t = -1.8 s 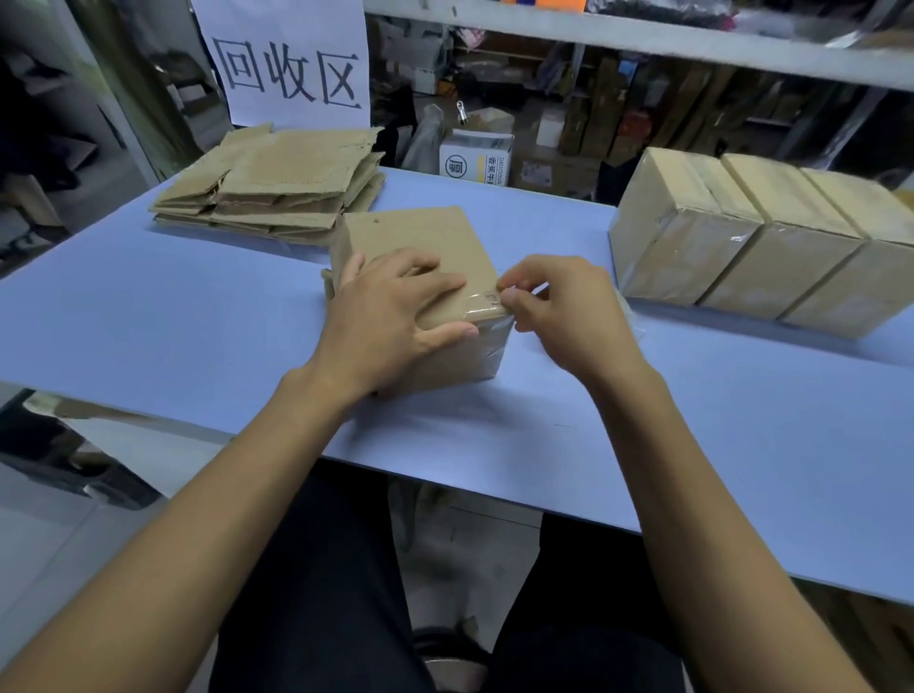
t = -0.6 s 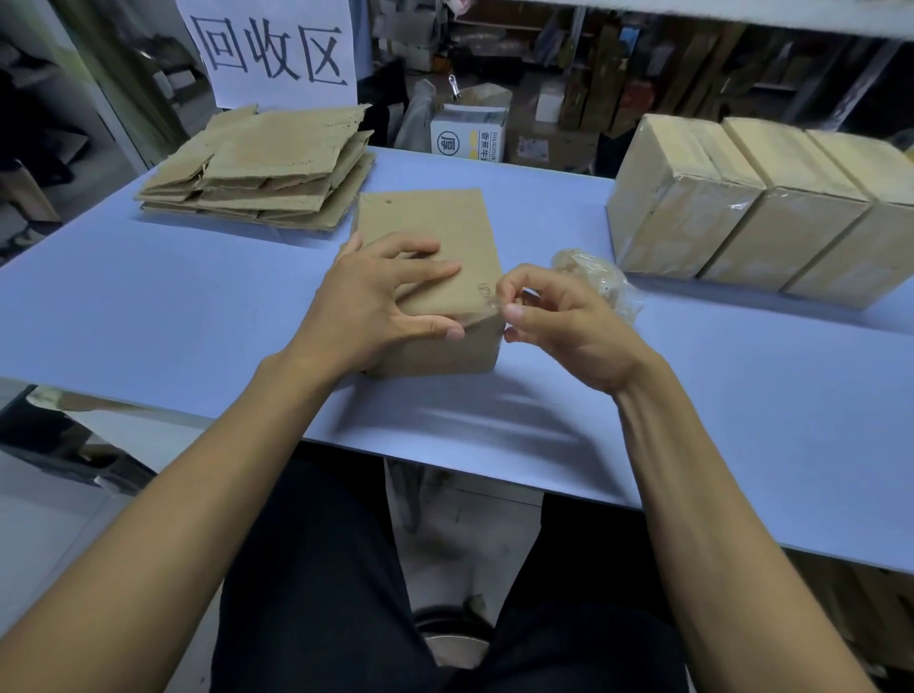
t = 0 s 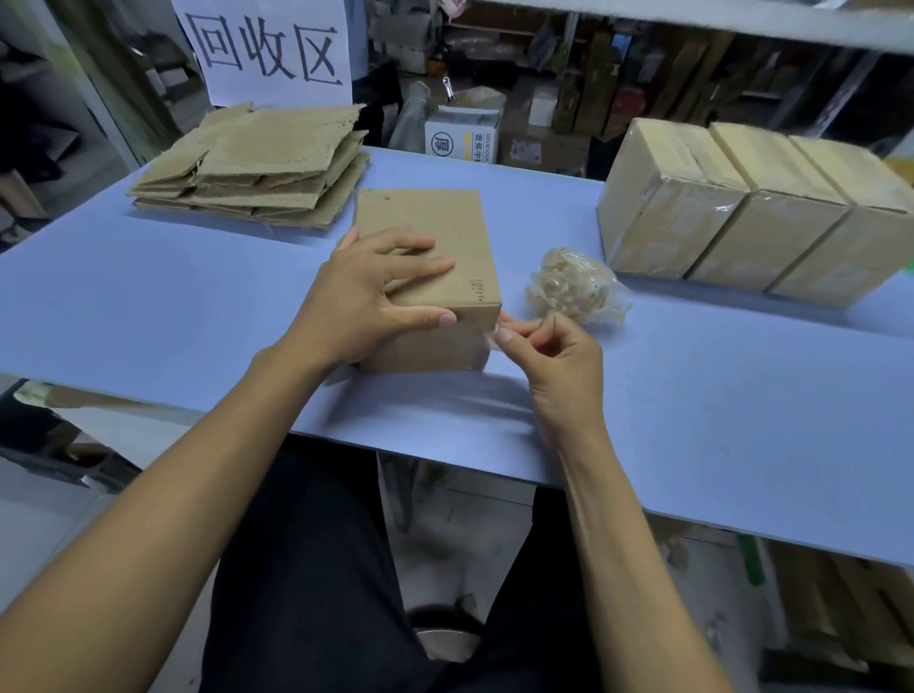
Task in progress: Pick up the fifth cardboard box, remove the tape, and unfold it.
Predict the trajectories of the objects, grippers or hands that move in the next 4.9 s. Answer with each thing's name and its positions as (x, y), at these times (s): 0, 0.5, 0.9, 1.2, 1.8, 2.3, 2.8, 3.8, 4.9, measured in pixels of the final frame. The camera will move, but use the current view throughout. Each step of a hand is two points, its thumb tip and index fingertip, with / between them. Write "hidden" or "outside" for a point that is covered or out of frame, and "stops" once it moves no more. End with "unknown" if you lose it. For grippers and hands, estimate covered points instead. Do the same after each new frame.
small brown cardboard box: (426, 276) (424, 278) (423, 278) (425, 279) (428, 277) (424, 276) (424, 274) (423, 275) (399, 259)
strip of clear packing tape: (496, 333) (499, 335) (502, 330) (500, 328) (486, 337) (497, 328) (489, 330) (492, 339) (494, 272)
left hand: (454, 309)/(448, 251) (454, 307)/(449, 250) (452, 308)/(448, 247) (452, 311)/(446, 250) (454, 310)/(448, 245) (456, 308)/(447, 245) (448, 304)/(447, 252) (435, 287)/(444, 252) (374, 288)/(374, 199)
right hand: (502, 336)/(537, 353) (497, 334)/(522, 325) (491, 329)/(515, 326) (486, 339)/(503, 315) (480, 340)/(485, 334) (478, 334)/(493, 328) (473, 326)/(467, 359) (473, 341)/(482, 355) (465, 292)/(473, 292)

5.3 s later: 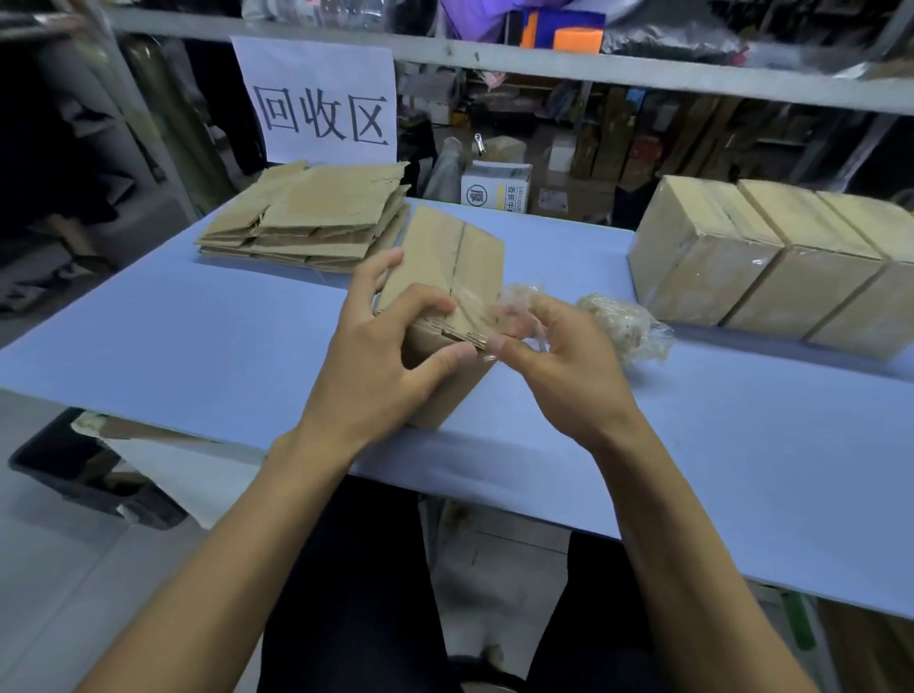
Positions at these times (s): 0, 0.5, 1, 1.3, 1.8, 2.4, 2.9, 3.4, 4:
small brown cardboard box: (440, 312) (437, 316) (437, 317) (447, 314) (416, 346) (381, 337) (406, 324) (413, 323) (415, 324)
strip of clear packing tape: (511, 309) (519, 290) (519, 272) (506, 247) (440, 284) (480, 299) (502, 313) (511, 331) (493, 341)
left hand: (462, 348)/(450, 311) (427, 337)/(432, 310) (436, 332)/(419, 311) (465, 338)/(415, 294) (438, 364)/(401, 303) (358, 362)/(379, 286) (451, 292)/(464, 274) stops
right hand: (489, 337)/(483, 320) (495, 319)/(513, 325) (509, 305)/(506, 284) (514, 260)/(506, 270) (421, 287)/(432, 271) (487, 289)/(470, 284) (513, 323)/(468, 310) (511, 336)/(509, 339) (493, 345)/(472, 338)

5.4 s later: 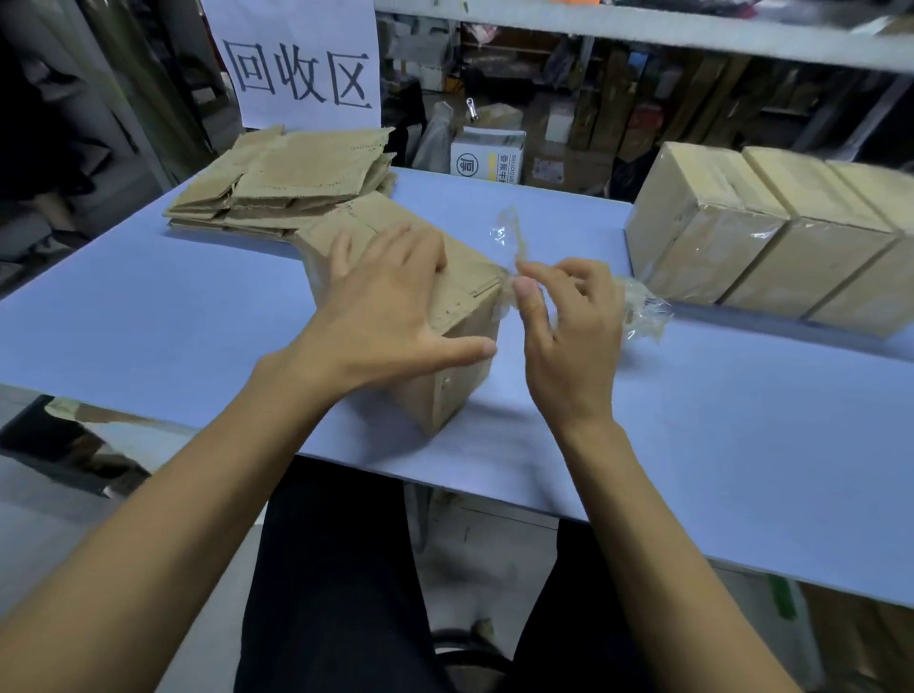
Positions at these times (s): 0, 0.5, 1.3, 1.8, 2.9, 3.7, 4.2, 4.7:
small brown cardboard box: (410, 303) (439, 317) (448, 316) (442, 310) (452, 253) (437, 205) (441, 200) (433, 198)
crumpled ball of clear tape: (638, 310) (638, 310) (591, 319) hidden (607, 260) stops
strip of clear packing tape: (510, 257) (643, 224) (589, 271) hidden hidden hidden hidden hidden
left hand: (494, 349)/(437, 283) (448, 359)/(501, 290) (459, 351)/(497, 283) (435, 318)/(384, 264) (383, 244)/(350, 168) (293, 155)/(339, 180) (394, 229)/(356, 208) (328, 184)/(352, 184)
right hand: (522, 278)/(521, 269) (667, 213)/(666, 221) (556, 301)/(616, 256) (537, 244)/(543, 228) (521, 264)/(533, 230) (589, 200)/(565, 231) (513, 263)/(511, 198) (589, 234)/(561, 200)

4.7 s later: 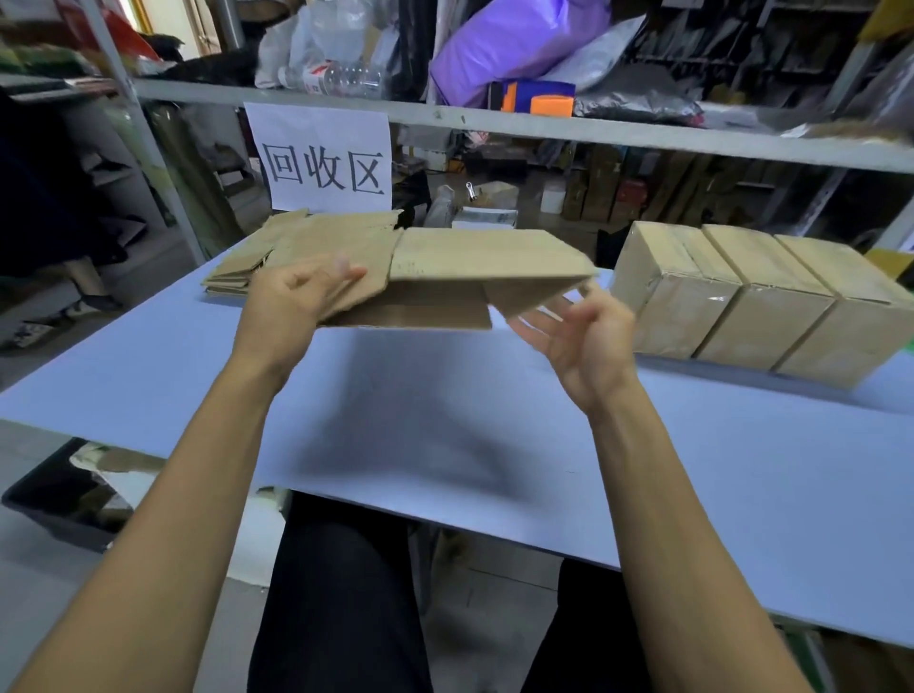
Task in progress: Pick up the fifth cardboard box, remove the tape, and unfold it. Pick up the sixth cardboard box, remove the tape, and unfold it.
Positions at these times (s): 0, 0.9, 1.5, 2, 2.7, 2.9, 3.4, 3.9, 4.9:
small brown cardboard box: (436, 272) (335, 257) (310, 250) stops
taped brown cardboard box: (674, 289) (674, 289) (674, 289) (661, 292) (648, 274) (656, 246) (649, 246) (646, 232) (473, 254)
taped brown cardboard box: (767, 296) (767, 296) (767, 296) (767, 296) (755, 286) (755, 248) (738, 246) (738, 241) (547, 249)
left hand: (352, 264)/(371, 264) (287, 267)/(276, 261) (342, 283)/(333, 269) (630, 301)/(619, 274) (631, 268)/(648, 236) (633, 249)/(652, 213) (616, 250)/(632, 208) (622, 229)/(635, 189) (470, 266)/(457, 221)
right hand: (562, 300)/(540, 273) (366, 280)/(373, 269) (407, 302)/(418, 269) (684, 304)/(707, 277) (699, 291)/(698, 254) (700, 269)/(713, 227) (676, 287)/(723, 240) (698, 286)/(741, 253) (561, 248)/(577, 210)

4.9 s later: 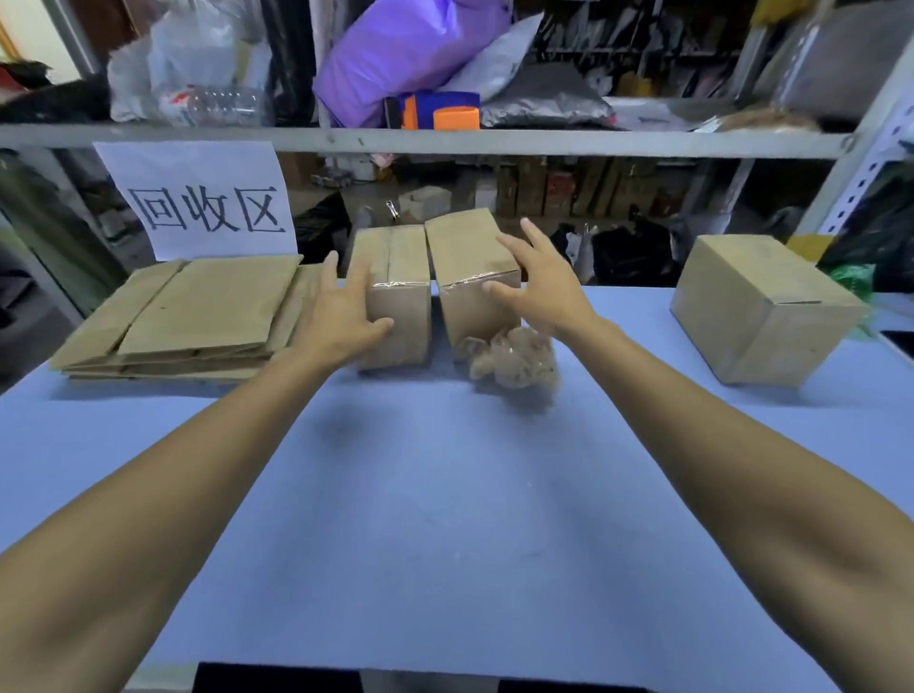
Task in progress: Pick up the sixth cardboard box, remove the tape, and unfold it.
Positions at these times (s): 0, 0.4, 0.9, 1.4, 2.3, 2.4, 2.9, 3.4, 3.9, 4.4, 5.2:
taped brown cardboard box: (764, 310) (769, 308) (755, 305) (607, 245) (320, 436) (320, 431) (291, 453) (293, 447) stops
strip of clear packing tape: hidden hidden hidden hidden (317, 456) (342, 433) (350, 466) (358, 457) (358, 457) (361, 456) (366, 454)
left hand: (386, 317)/(364, 265) (636, 292)/(625, 264) (780, 317)/(754, 269) (607, 289)/(586, 195) (290, 488)/(235, 438) (298, 484)/(220, 417) (293, 506)/(282, 451) (302, 503)/(276, 455) stops
right hand: (485, 284)/(498, 237) (721, 293)/(729, 276) (795, 314)/(818, 275) (678, 282)/(709, 210) (373, 463)/(386, 436) (380, 450)/(391, 409) (345, 507)/(381, 477) (354, 473)/(377, 473) (369, 467)/(369, 479) (352, 484)/(383, 454) (385, 476)/(396, 486)

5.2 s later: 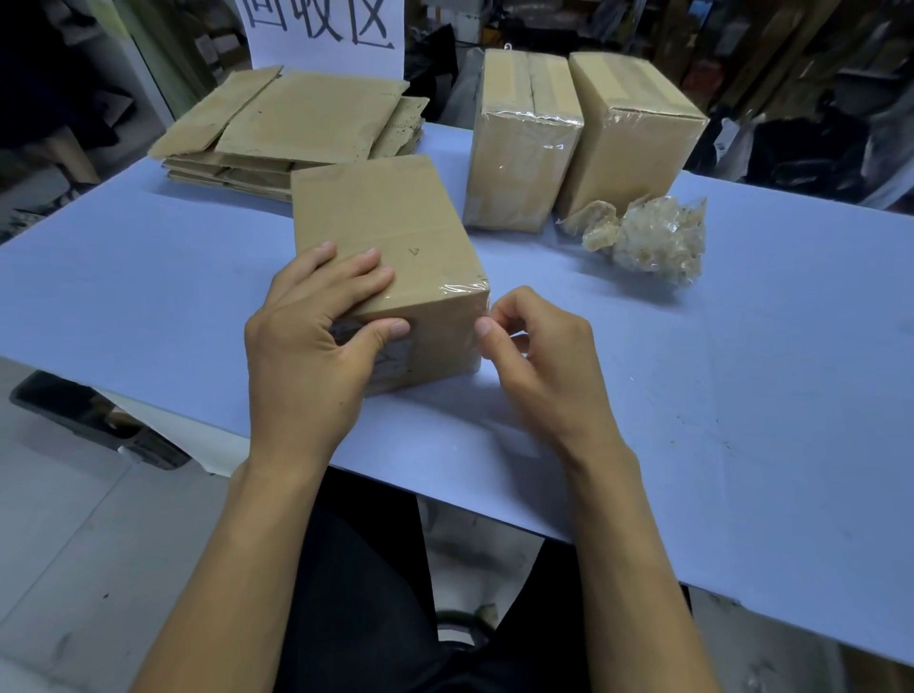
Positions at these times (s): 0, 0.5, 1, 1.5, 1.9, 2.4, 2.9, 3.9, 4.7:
taped brown cardboard box: (390, 272) (389, 266) (391, 265) (395, 262) (390, 254) (408, 229) (429, 242) (434, 256) (467, 254)
strip of clear packing tape: (468, 291) (470, 288) (478, 290) (508, 292) (514, 275) (525, 219) (512, 191) (512, 222) (573, 214)
left hand: (395, 319)/(377, 265) (406, 313)/(386, 263) (408, 314)/(387, 262) (401, 316)/(383, 260) (390, 305)/(368, 249) (375, 290)/(356, 237) (422, 292)/(395, 195) (405, 303)/(372, 223) (433, 276)/(428, 229)
right hand: (485, 320)/(494, 334) (507, 299)/(501, 276) (503, 305)/(501, 273) (526, 297)/(514, 291) (486, 298)/(494, 314) (481, 278)/(496, 276) (481, 268)/(487, 266) (520, 242)/(505, 250) (518, 292)/(538, 266)

